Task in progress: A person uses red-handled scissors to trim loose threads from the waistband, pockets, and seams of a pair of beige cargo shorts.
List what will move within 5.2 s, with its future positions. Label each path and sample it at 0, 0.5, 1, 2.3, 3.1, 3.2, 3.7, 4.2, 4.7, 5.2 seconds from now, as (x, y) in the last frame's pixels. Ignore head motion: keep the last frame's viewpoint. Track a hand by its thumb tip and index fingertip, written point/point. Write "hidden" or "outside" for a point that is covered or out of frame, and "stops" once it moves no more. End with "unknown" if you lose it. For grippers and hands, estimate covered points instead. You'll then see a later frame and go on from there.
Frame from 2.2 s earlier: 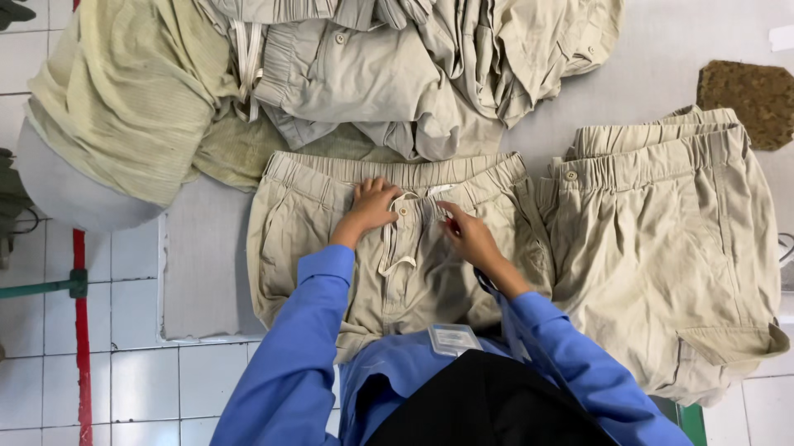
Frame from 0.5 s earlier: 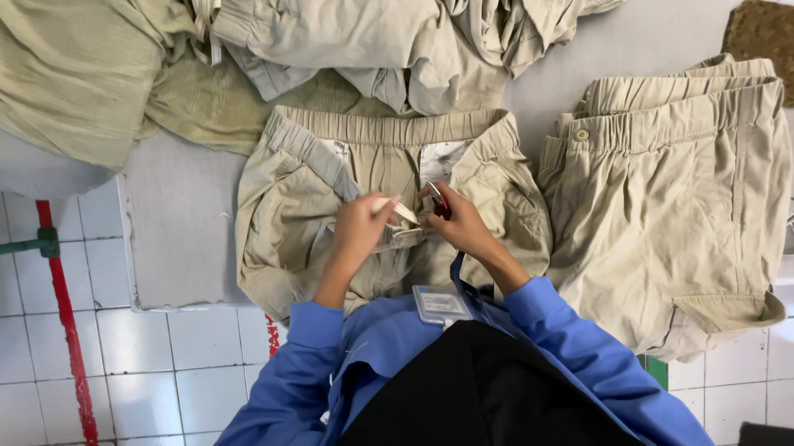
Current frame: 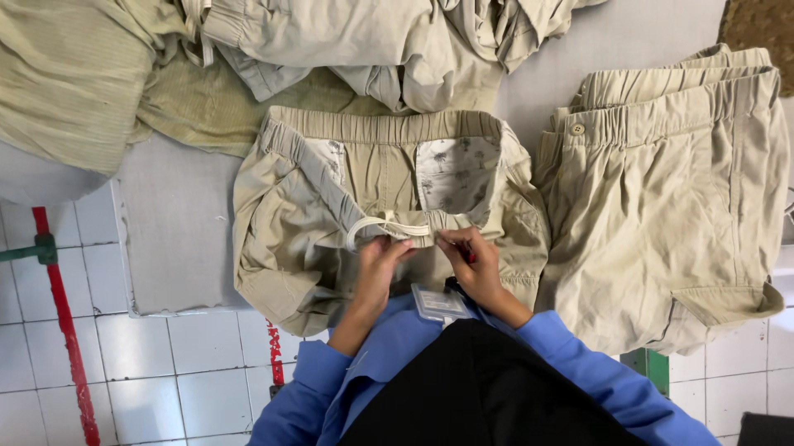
beige cargo shorts: (391, 221) (387, 222) (388, 225) (389, 219) (387, 219) (388, 225) (380, 220) (385, 215) (387, 219) (398, 244)
red-handled thread scissors: (457, 248) (429, 208) (587, 185) (405, 242) (438, 216) (456, 202) (468, 144) (517, 94) (521, 112) (620, 100)
left hand: (415, 242)/(410, 238) (408, 246)/(405, 249) (400, 259)/(398, 262) (378, 243)/(391, 266) (339, 165)/(329, 195) (303, 139)/(265, 126) (287, 135)/(271, 135) (244, 114)/(240, 128) (254, 139)/(243, 143) (172, 144)/(163, 170)
right hand: (441, 247)/(444, 240) (422, 227)/(421, 213) (575, 187)/(592, 180) (401, 257)/(408, 246) (434, 230)/(436, 219) (452, 215)/(451, 197) (468, 159)/(469, 142) (522, 117)/(521, 104) (514, 132)/(526, 119) (596, 106)/(609, 114)

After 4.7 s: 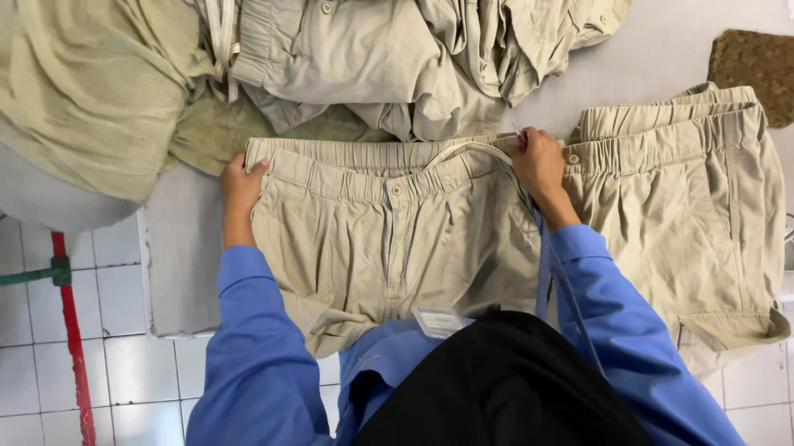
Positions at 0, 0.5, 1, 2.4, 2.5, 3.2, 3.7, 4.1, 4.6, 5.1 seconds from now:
beige cargo shorts: (395, 242) (406, 269) (411, 257) (408, 264) (405, 262) (419, 249) (418, 242) (417, 241) (413, 238) (424, 242)
red-handled thread scissors: (521, 140) (613, 131) (571, 286) (353, 318) (360, 327) (395, 307) (534, 285) (627, 295) (590, 281) (434, 272)
left hand: (270, 166)/(259, 170) (202, 174)/(192, 197) (248, 304)/(263, 306) (324, 323)/(323, 316) (326, 324)/(329, 319) (306, 321)/(300, 308) (360, 315)/(358, 310) (448, 311)/(454, 312) (404, 333)/(406, 341) (293, 268)/(284, 266)
right hand: (515, 158)/(526, 147) (591, 136)/(603, 143) (563, 303)/(555, 300) (347, 316)/(335, 316) (356, 330)/(348, 334) (391, 323)/(402, 316) (525, 290)/(520, 286) (609, 287)/(610, 278) (569, 288)/(572, 286) (425, 284)/(422, 269)

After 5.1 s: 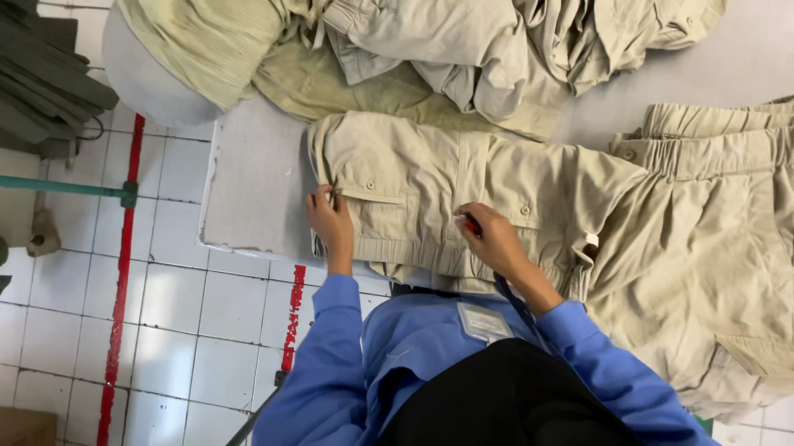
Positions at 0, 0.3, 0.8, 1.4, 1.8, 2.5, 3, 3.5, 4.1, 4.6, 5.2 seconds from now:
beige cargo shorts: (465, 198) (464, 190) (466, 166) (468, 168) (473, 175) (466, 187) (455, 190) (458, 195) (472, 199) stops
red-handled thread scissors: (469, 223) (383, 196) (401, 124) (455, 149) (460, 155) (492, 191) (518, 214) (517, 200) (552, 221) (592, 216) (568, 218)
left hand: (338, 203)/(331, 197) (369, 199)/(363, 200) (383, 171)/(381, 169) (396, 184)/(389, 168) (417, 189)/(415, 201) (398, 216)/(378, 196) (491, 239)/(485, 231) (497, 220)/(485, 208) (491, 228)/(492, 213) (492, 234)/(495, 221) (486, 230)/(483, 219)
right hand: (459, 233)/(458, 218) (390, 205)/(375, 173) (391, 152)/(394, 156) (435, 169)/(433, 173) (433, 169)/(431, 171) (489, 200)/(488, 180) (522, 227)/(523, 213) (512, 212)/(523, 217) (547, 237)/(553, 236) (564, 231)/(563, 236) (541, 233)/(539, 236)

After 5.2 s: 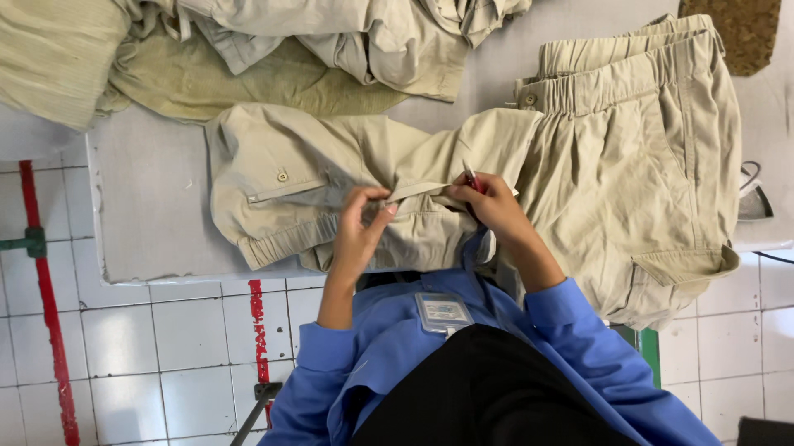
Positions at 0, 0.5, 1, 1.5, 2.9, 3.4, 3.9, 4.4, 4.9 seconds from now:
beige cargo shorts: (372, 180) (362, 177) (374, 177) (372, 176) (352, 81) (357, 68) (358, 71) (345, 54) (360, 69)
red-handled thread scissors: (473, 178) (501, 181) (517, 163) (461, 223) outside (304, 111) (317, 136) (406, 130) (418, 153)
left hand: (391, 209)/(387, 198) (456, 230)/(449, 244) (324, 264)/(322, 230) (253, 219)/(255, 219) unknown
right hand: (451, 199)/(449, 202) (470, 189)/(472, 196) (514, 163)/(524, 169) (465, 233)/(462, 215) outside (285, 122)/(300, 121) (296, 150)/(298, 148) (374, 137)/(374, 135) (405, 150)/(405, 149)

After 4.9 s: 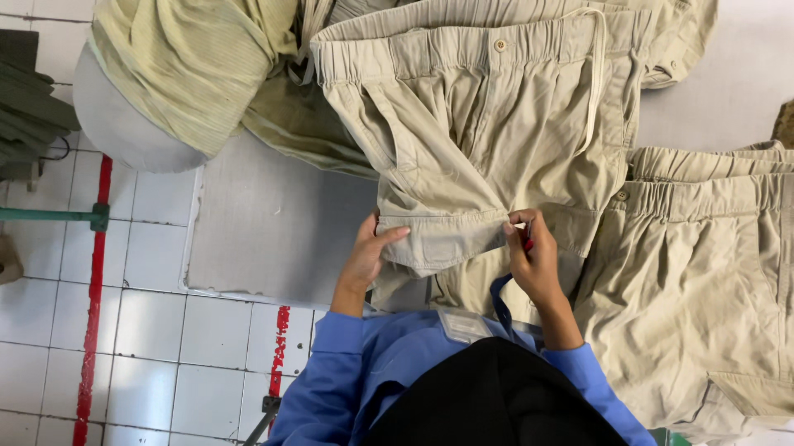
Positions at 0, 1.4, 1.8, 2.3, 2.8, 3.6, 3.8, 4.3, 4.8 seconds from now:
red-handled thread scissors: (526, 239) (478, 226) (500, 220) (485, 240) (447, 241) (494, 211) (500, 211) (481, 187) (478, 229)
left hand: (410, 236)/(405, 210) (409, 246)/(405, 232) (388, 243)/(376, 218) (387, 237)/(379, 219) (421, 257)/(380, 213) (426, 234)/(416, 215) (410, 238)/(403, 219) (425, 257)/(431, 247) (444, 256)/(434, 244)
right hand: (513, 233)/(513, 233) (473, 233)/(478, 222) (496, 226)/(498, 217) (457, 258)/(483, 224) (428, 246)/(438, 245) (471, 221)/(495, 238) (477, 223)/(502, 240) (474, 192)/(481, 189) (448, 230)/(448, 225)

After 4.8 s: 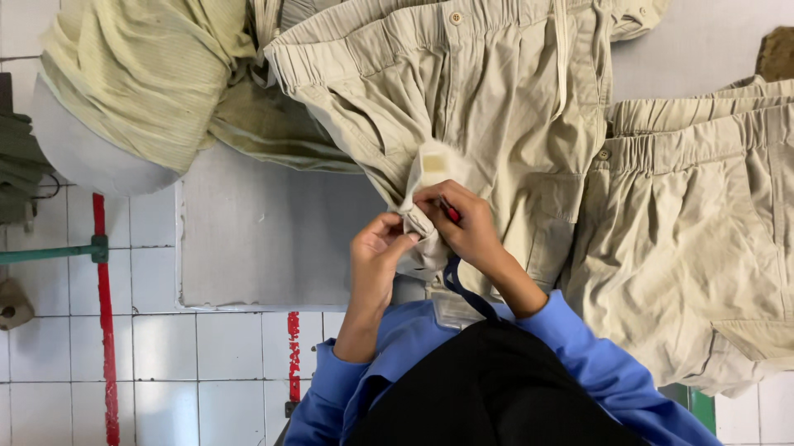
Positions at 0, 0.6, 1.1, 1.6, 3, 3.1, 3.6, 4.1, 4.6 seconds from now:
beige cargo shorts: (459, 139) (457, 145) (458, 143) (459, 138) (451, 168) (457, 165) (448, 176) (448, 180) (455, 191)
red-handled thread scissors: (449, 209) (457, 248) (501, 215) (497, 185) (432, 256) (430, 258) (429, 253) (489, 245) (573, 271)
left hand: (421, 241)/(409, 231) (421, 229)/(417, 228) (424, 225)/(420, 222) (394, 236)/(393, 231) (339, 207)/(320, 188) (338, 250)/(327, 229) (406, 278)/(378, 250) (294, 265)/(297, 256) (303, 282)/(303, 273)
right hand: (420, 214)/(418, 210) (430, 229)/(435, 219) (475, 222)/(472, 232) (465, 204)/(490, 169) (430, 270)/(422, 229) (431, 273)/(420, 233) (415, 256)/(417, 256) (482, 254)/(484, 240) (555, 273)/(551, 283)

